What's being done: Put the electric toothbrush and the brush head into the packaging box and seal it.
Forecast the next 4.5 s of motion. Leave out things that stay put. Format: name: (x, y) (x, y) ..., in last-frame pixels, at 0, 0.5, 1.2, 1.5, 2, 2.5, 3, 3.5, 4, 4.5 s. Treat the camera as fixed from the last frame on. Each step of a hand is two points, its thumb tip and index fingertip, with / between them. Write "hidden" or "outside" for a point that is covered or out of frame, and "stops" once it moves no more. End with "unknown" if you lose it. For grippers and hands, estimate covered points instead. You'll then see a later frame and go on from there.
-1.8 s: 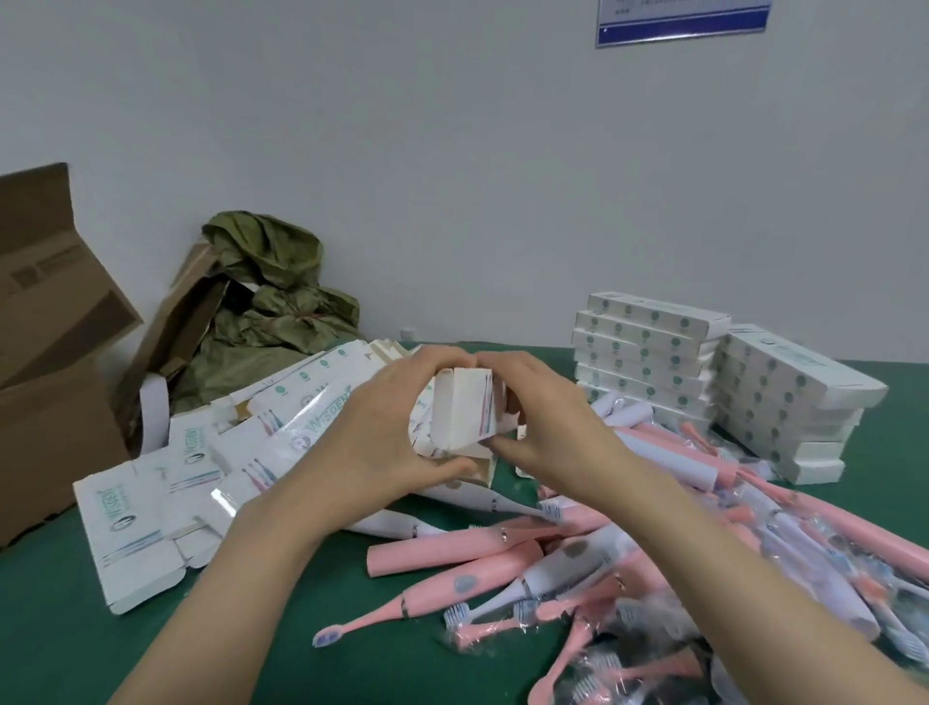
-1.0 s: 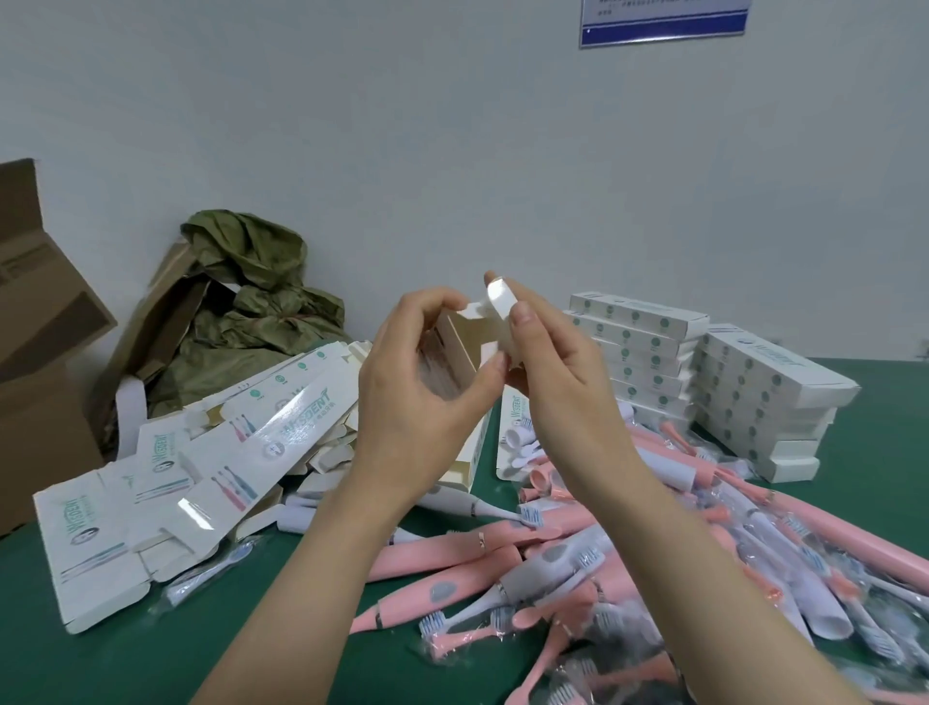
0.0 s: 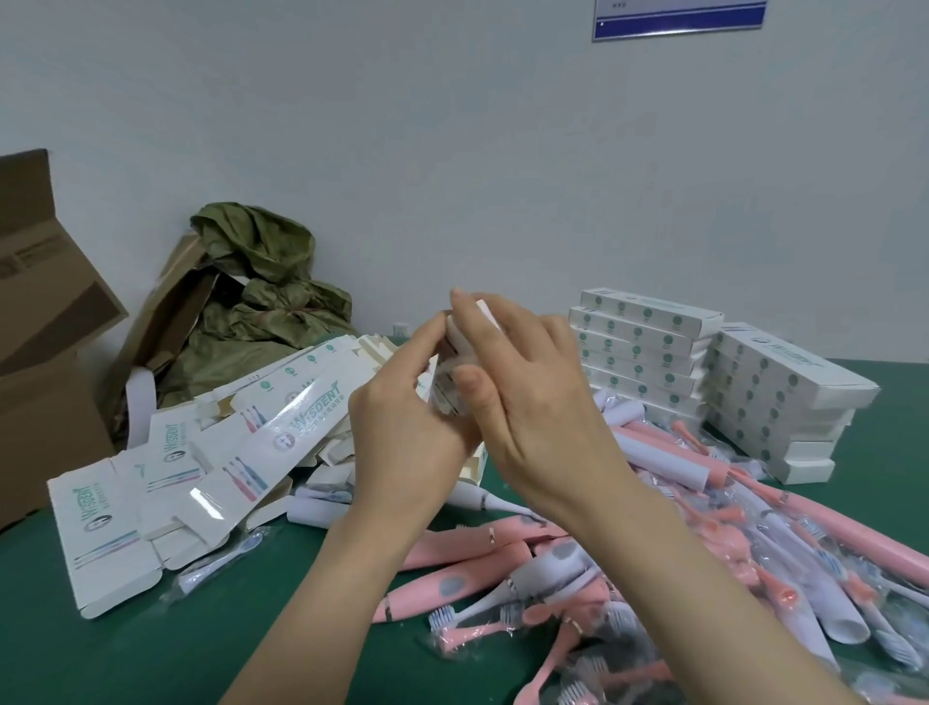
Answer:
white Wisdent toothbrush box: (456, 363) (379, 427) (419, 408) (411, 431) (338, 466) (246, 557) (325, 508) (392, 469) (368, 495) (375, 503)
pink electric toothbrush: (472, 542) (472, 542) (472, 542) (472, 542) (472, 542) (400, 544) (564, 311) (512, 348) hidden hidden
wrapped pink brush head: hidden hidden hidden hidden hidden hidden hidden hidden (568, 455) (517, 381)
left hand: (488, 390)/(488, 331) (321, 486)/(267, 364) (463, 435)/(459, 344) (447, 396)/(449, 430) (424, 464)/(423, 398) (374, 481)/(359, 439) (435, 449)/(424, 405) (483, 409)/(461, 356) (470, 449)/(450, 390) (482, 472)/(465, 398)
right hand: (462, 349)/(452, 294) (494, 374)/(482, 396) (502, 343)/(478, 364) (466, 370)/(456, 386) (471, 364)/(440, 397) (410, 524)/(409, 512) (573, 298)/(571, 300) (512, 336)/(562, 287) (583, 434)/(583, 446) (530, 386)/(525, 402)

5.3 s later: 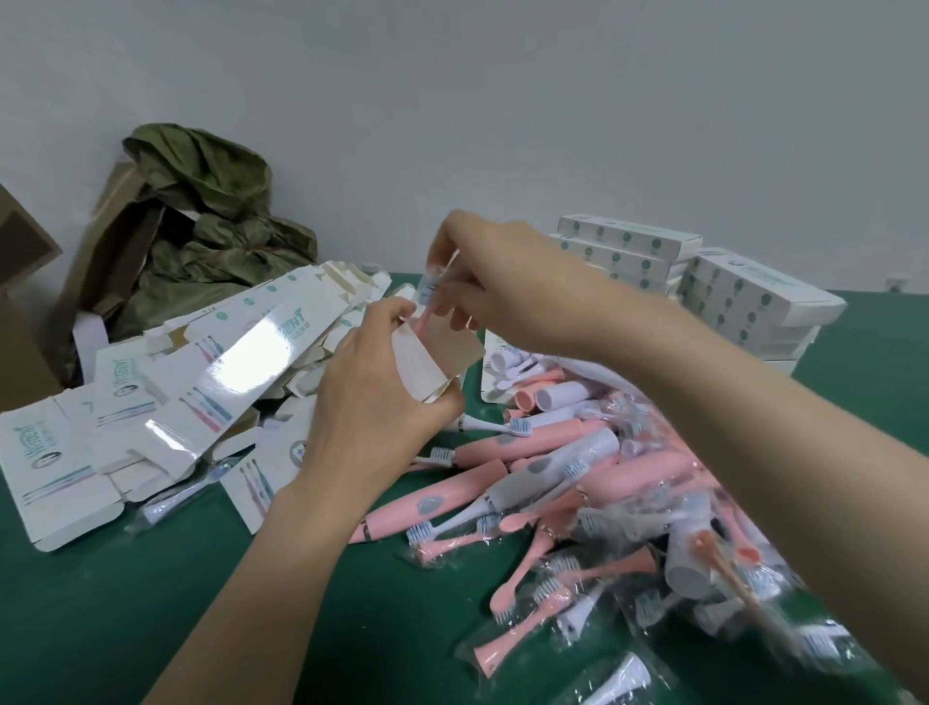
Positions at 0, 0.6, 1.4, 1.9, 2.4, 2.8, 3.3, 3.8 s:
wrapped pink brush head: hidden hidden (544, 378) (525, 327) (472, 327) (462, 298) (449, 341) hidden
left hand: (458, 390)/(416, 307) (440, 379)/(394, 305) (447, 389)/(406, 313) (450, 391)/(412, 317) (448, 396)/(415, 318) (459, 389)/(417, 310) (462, 401)/(426, 319) (463, 399)/(423, 313)
right hand: (445, 282)/(434, 270) (484, 295)/(446, 295) (578, 360)/(567, 367) (551, 290)/(541, 305) (484, 345)/(469, 352) (443, 318)/(436, 301) (459, 299)/(452, 315) (411, 349)/(411, 383)

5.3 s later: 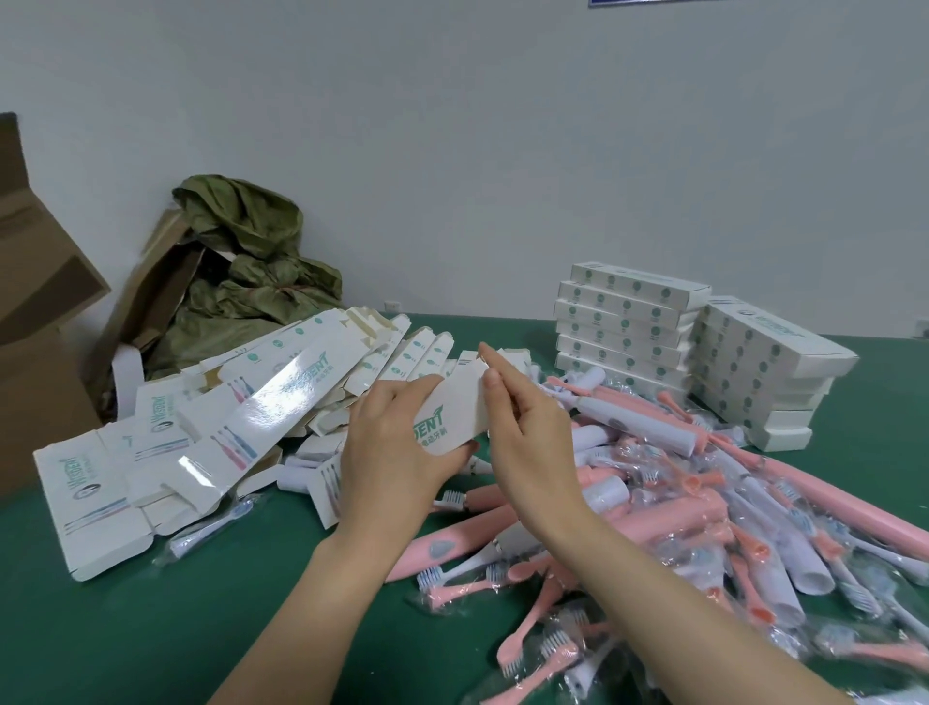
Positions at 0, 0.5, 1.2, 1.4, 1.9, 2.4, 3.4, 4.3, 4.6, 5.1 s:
white Wisdent toothbrush box: (414, 433) (401, 429) (791, 289) (784, 298) (782, 311) stops
white Wisdent toothbrush box: (267, 410) (267, 410) (267, 410) (267, 410) (267, 410) (267, 410) (412, 374) (395, 271) (529, 355) (461, 374)
left hand: (470, 437)/(435, 374) (454, 427)/(428, 366) (468, 452)/(480, 439) (469, 449)/(484, 447) (474, 457)/(487, 444) (481, 462)/(494, 448) (409, 411)/(384, 361) (470, 319)/(406, 220) (556, 379)/(549, 309) (515, 402)/(479, 339)
right hand: (485, 369)/(475, 337) (457, 406)/(461, 329) (809, 302)/(865, 293) (802, 318)/(856, 310) (802, 330)/(855, 316) (804, 320)/(893, 299) (491, 358)/(488, 363) (526, 345)/(516, 345) (566, 303)/(521, 271) (508, 343)/(496, 302)

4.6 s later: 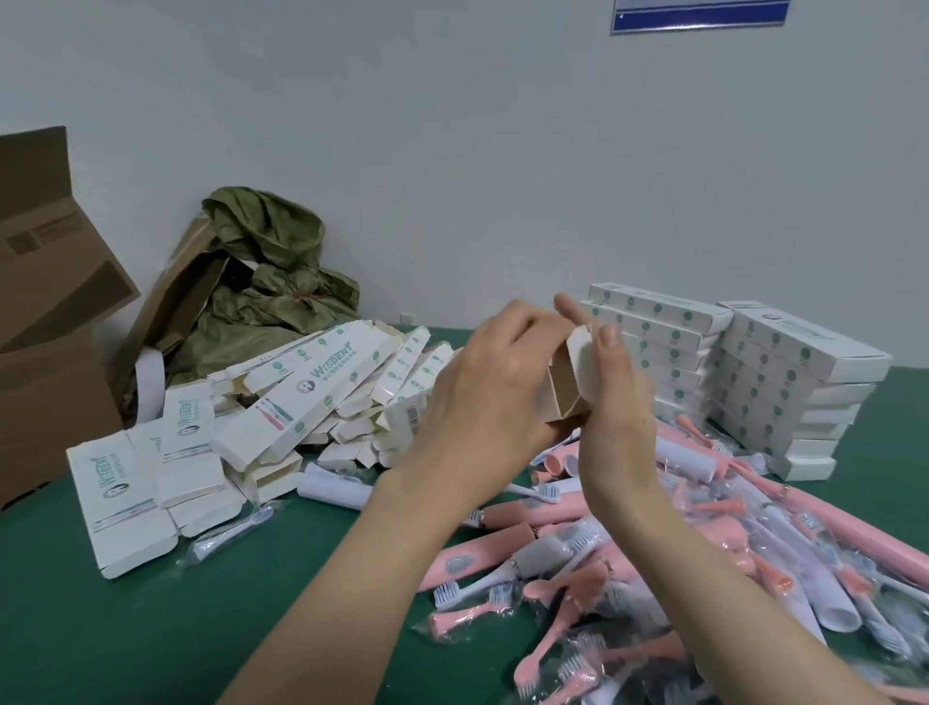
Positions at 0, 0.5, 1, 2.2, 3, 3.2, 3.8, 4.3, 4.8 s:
white Wisdent toothbrush box: (559, 378) (491, 393) (460, 406) (425, 432) (430, 430) (351, 455) (336, 491) (337, 500) (419, 491)
pink electric toothbrush: (462, 563) (462, 563) (462, 563) (462, 563) (462, 563) (462, 563) (457, 498) (571, 339) hidden
left hand: (582, 401)/(577, 332) (541, 423)/(507, 359) (490, 429)/(489, 367) (490, 435)/(501, 355) (496, 424)/(481, 364) (443, 414)/(429, 358) (430, 446)/(418, 391) (445, 419)/(432, 379) (512, 435)/(496, 388)
right hand: (595, 328)/(551, 294) (537, 364)/(525, 323) (486, 389)/(488, 324) (518, 364)/(492, 379) (514, 360)/(479, 386) (505, 486)/(503, 491) (502, 465)/(505, 464) (660, 285)/(637, 298) (552, 388)/(544, 356)

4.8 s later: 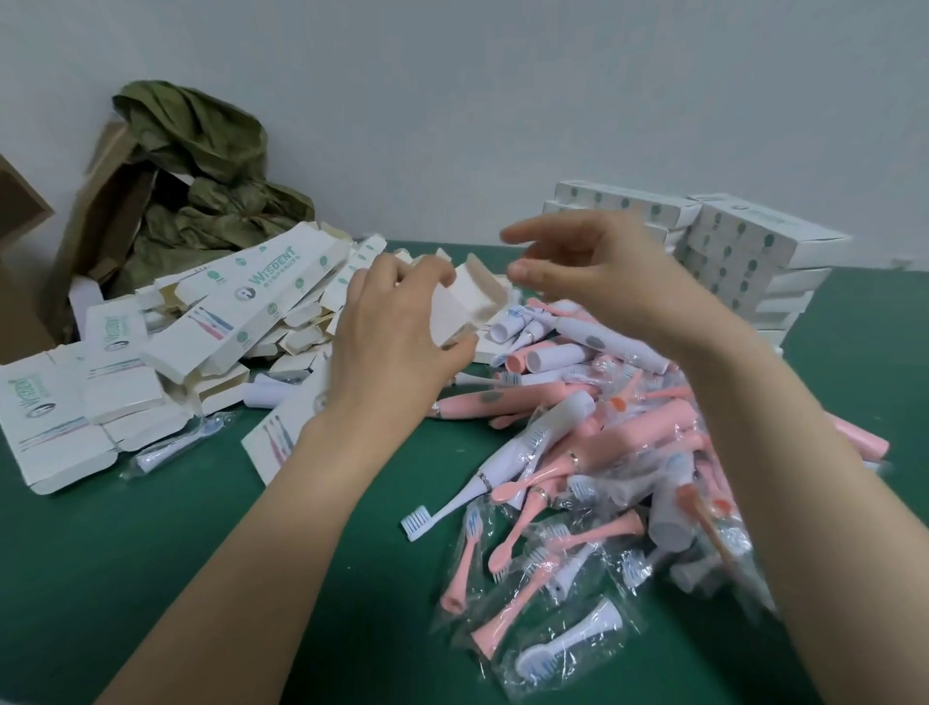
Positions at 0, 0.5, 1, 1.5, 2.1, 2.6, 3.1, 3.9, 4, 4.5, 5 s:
white Wisdent toothbrush box: (363, 381) (353, 403) (359, 404) (370, 391) (364, 388) (352, 389) (357, 389) (355, 388) (355, 387) (347, 384) (342, 384)
wrapped pink brush head: (624, 392) (610, 381) (466, 300) (483, 315) (471, 290) hidden hidden hidden hidden hidden hidden
wrapped pink brush head: hidden hidden hidden hidden hidden hidden hidden (476, 292) (490, 283) (449, 298) hidden
left hand: (464, 326)/(446, 276) (461, 349)/(450, 299) (476, 362)/(455, 292) (489, 369)/(457, 289) (469, 357)/(438, 278) (445, 373)/(434, 288) (461, 371)/(439, 290) (465, 362)/(440, 287) (464, 354)/(429, 279) (456, 356)/(420, 281) (449, 347)/(418, 278)
right hand: (504, 267)/(497, 236) (604, 387)/(603, 388) (452, 294)/(478, 327) (480, 324)/(459, 307) (474, 275)/(471, 268) (467, 336)/(427, 346) (658, 313)/(613, 309) (485, 287)/(480, 289) (496, 281)/(491, 285) (438, 309)/(425, 296) (476, 321)/(419, 304)

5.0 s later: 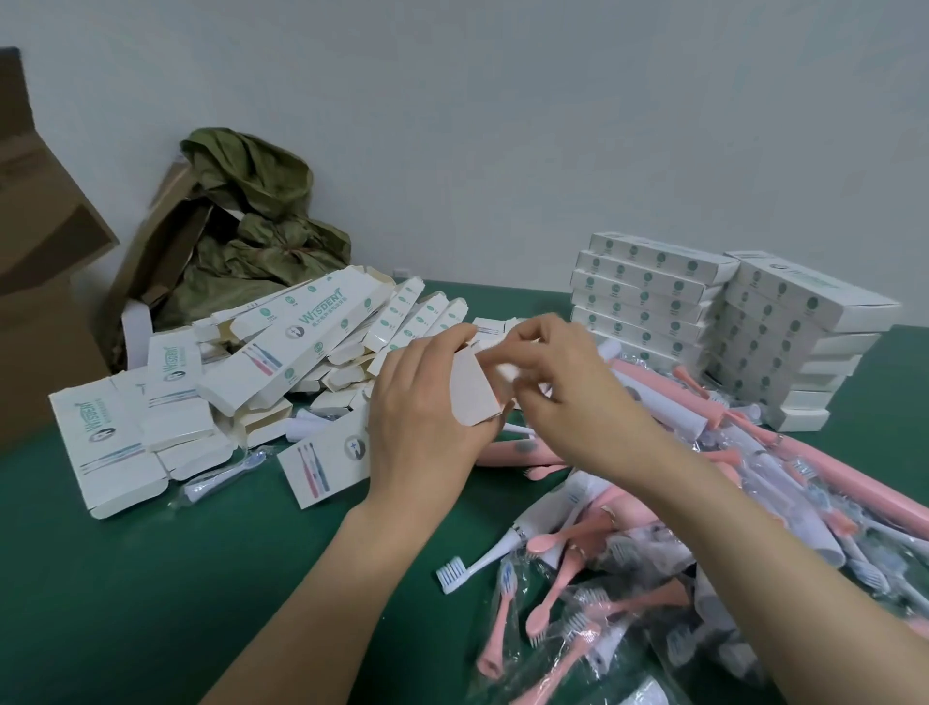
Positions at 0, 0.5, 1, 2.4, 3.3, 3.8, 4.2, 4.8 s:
white Wisdent toothbrush box: (385, 429) (433, 402) (407, 406) (419, 411) (43, 569) (38, 563) stops
white Wisdent toothbrush box: (177, 387) (177, 387) (177, 387) (177, 387) (177, 387) (160, 364) (153, 330) (370, 333)
left hand: (491, 399)/(466, 332) (525, 413)/(496, 320) (477, 364)/(473, 355) (512, 413)/(494, 326) (222, 542)/(232, 482) (225, 405)/(151, 361) (169, 333)/(150, 295) (268, 349)/(240, 278)
right hand: (520, 376)/(466, 357) (526, 325)/(507, 370) (487, 331)/(455, 312) (510, 347)/(501, 309) (469, 451)/(476, 455) (472, 444)/(475, 452) (478, 438)/(475, 449) (517, 335)/(507, 346)

